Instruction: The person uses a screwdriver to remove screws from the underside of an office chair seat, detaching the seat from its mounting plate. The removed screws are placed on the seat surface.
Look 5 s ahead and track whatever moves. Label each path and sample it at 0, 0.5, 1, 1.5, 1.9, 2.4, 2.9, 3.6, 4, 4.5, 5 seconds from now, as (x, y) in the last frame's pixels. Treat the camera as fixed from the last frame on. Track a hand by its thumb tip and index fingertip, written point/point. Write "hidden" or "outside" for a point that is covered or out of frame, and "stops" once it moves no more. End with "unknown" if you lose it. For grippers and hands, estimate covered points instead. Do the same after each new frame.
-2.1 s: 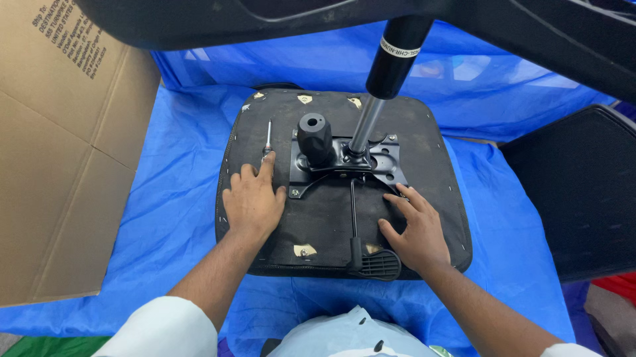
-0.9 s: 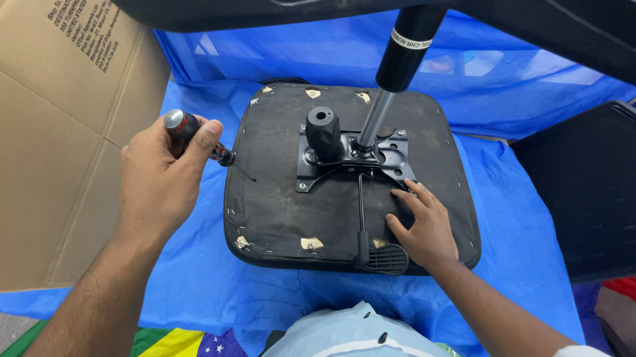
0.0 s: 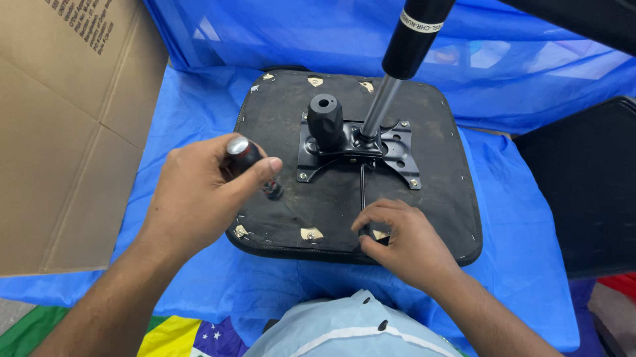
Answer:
black and red screwdriver: (260, 176) (294, 200) (301, 191) (303, 184) (305, 190) (309, 196) (310, 190) hidden hidden hidden (310, 199)
left hand: (275, 166)/(260, 173) (315, 198)/(293, 203) (315, 193)/(298, 173) (309, 190)/(300, 179) (311, 203)/(306, 203) (321, 196)/(311, 182) (321, 190)/(313, 178) (325, 197)/(313, 187) (323, 202)/(311, 188) (324, 197)/(304, 203) (320, 202)/(310, 191)
right hand: (364, 240)/(356, 229) (336, 235)/(327, 223) (312, 242)/(324, 241) (313, 240)/(320, 241) (313, 239)/(324, 243) (312, 238)/(328, 240) (314, 238)/(323, 242) (317, 240)/(323, 242) (315, 240)/(326, 243) (316, 238)/(321, 241) (312, 239)/(327, 240)

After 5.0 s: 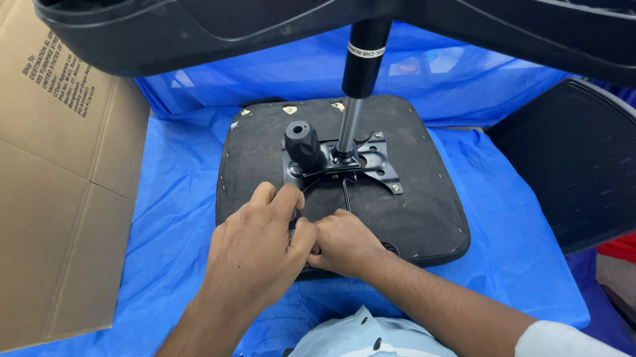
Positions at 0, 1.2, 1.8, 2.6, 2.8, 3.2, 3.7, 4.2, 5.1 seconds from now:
black and red screwdriver: (294, 218) hidden hidden hidden (306, 207) (307, 210) (309, 215) (318, 217) (306, 215)
left hand: (304, 220)/(294, 211) (313, 210)/(299, 219) (312, 209)/(303, 201) (312, 206)/(305, 188) (320, 209)/(299, 210) (313, 205)/(307, 198) (320, 218)/(311, 191) (326, 232)/(309, 215) (320, 229)/(305, 191)
right hand: (307, 257)/(321, 255) (307, 257)/(320, 256) (307, 260)/(311, 239) (308, 259)/(314, 246) (306, 258)/(318, 252) (308, 262)/(318, 254) (309, 261)/(318, 250) (312, 255)/(327, 253) (307, 259)/(316, 254)

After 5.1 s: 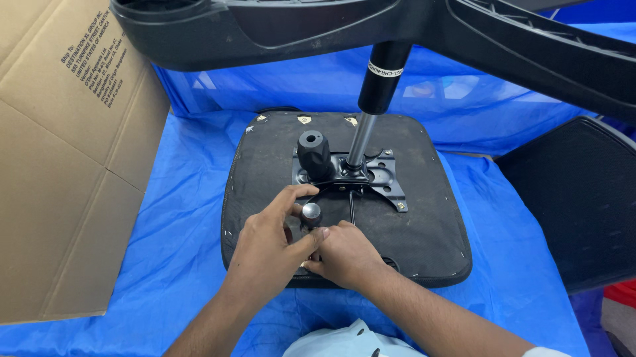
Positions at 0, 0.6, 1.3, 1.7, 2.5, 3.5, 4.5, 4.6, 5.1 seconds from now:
black and red screwdriver: (311, 220) (307, 219) (277, 217) (263, 212) (285, 211) stops
left hand: (323, 235)/(312, 197) (313, 225)/(320, 209) (300, 201)/(291, 211) (288, 202)/(286, 196) (281, 238)/(290, 224) stops

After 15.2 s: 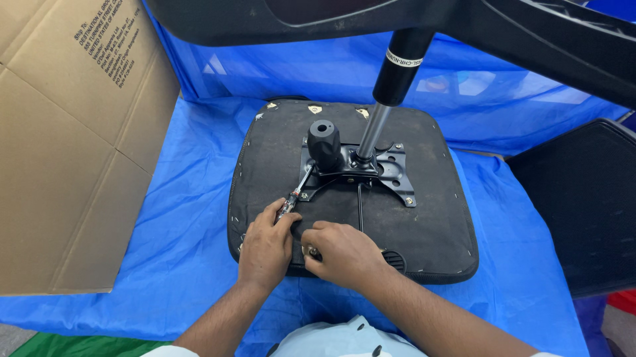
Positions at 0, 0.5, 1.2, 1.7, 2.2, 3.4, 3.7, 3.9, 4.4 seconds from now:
right hand: (311, 259)/(314, 254) (313, 259)/(306, 239) (312, 257)/(313, 254) stops

